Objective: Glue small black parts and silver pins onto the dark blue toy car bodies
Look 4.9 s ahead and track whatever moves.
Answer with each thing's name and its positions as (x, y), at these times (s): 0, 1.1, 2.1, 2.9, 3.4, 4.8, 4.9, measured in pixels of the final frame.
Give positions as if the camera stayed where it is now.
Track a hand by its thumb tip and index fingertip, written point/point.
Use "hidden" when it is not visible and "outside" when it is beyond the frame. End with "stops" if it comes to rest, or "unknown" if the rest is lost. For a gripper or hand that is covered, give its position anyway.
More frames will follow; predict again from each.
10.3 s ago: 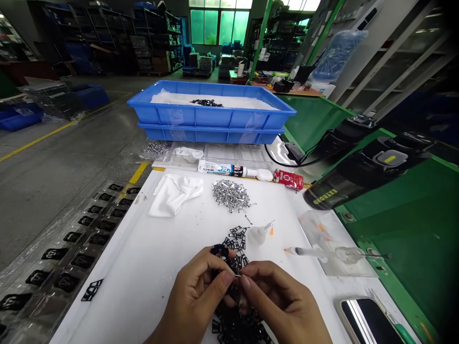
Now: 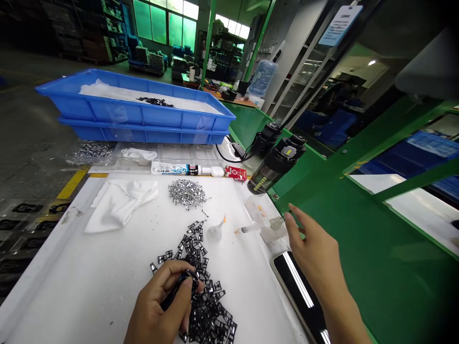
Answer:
dark blue toy car body: (179, 287) (202, 293) (205, 294) (204, 294) (204, 294) (203, 289) (202, 290)
clear syringe with orange tip: (250, 228) (261, 246) (249, 257) (255, 263) (254, 263) (279, 246) (263, 251)
left hand: (197, 273)/(191, 273) (193, 274)/(200, 255) (196, 274)/(202, 258) (197, 276)/(202, 260) (196, 275)/(201, 259) (194, 271)/(199, 253) (193, 272)/(198, 252)
right hand: (291, 216)/(289, 210) (283, 212)/(241, 240) (265, 222)/(231, 258) (272, 231)/(236, 266) (269, 230)/(235, 263) (296, 212)/(269, 236) (277, 219)/(251, 242)

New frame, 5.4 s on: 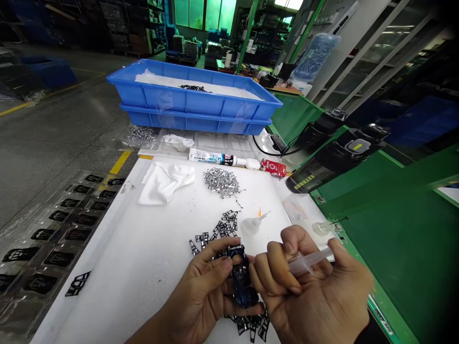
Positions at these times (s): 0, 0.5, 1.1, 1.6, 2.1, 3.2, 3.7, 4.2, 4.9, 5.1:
dark blue toy car body: (242, 277) (242, 278) (242, 278) (242, 278) (241, 276) (236, 266) (236, 267) (234, 266) (241, 277) (240, 279)
clear syringe with orange tip: (299, 265) (296, 264) (294, 266) (299, 266) (301, 267) hidden (310, 248) stops
small black plastic part: hidden hidden hidden hidden hidden hidden (251, 283) (252, 283) (264, 286) (255, 280)
left hand: (235, 258)/(236, 241) (235, 257)/(237, 240) (234, 257)/(236, 241) (234, 258)/(236, 242) (234, 257)/(235, 241) (228, 254)/(233, 239) (226, 253)/(234, 238) (226, 254)/(234, 237) (231, 259)/(240, 237) (232, 262)/(242, 239)

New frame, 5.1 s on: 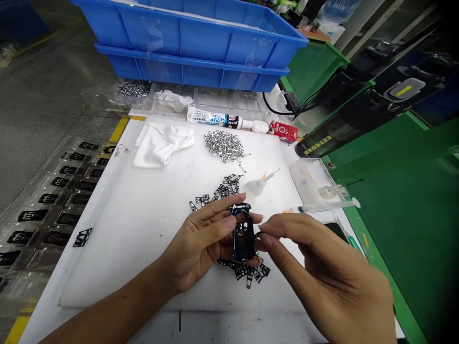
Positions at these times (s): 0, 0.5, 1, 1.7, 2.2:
small black plastic part: (257, 234) (246, 230) stops
right hand: (267, 243)/(265, 230) (261, 243)/(257, 234) (258, 240)/(252, 235) (259, 242)/(248, 235) (256, 241)/(249, 237)

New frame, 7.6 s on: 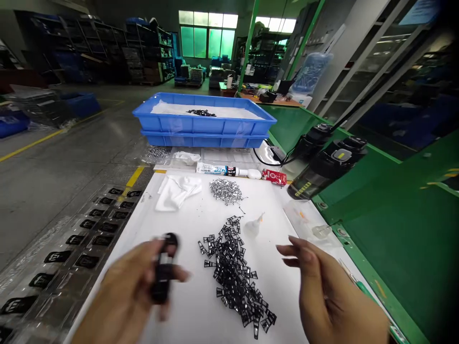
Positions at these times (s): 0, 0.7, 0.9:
right hand: (294, 255)/(287, 239) (243, 190)/(247, 191) (238, 206)/(243, 205)

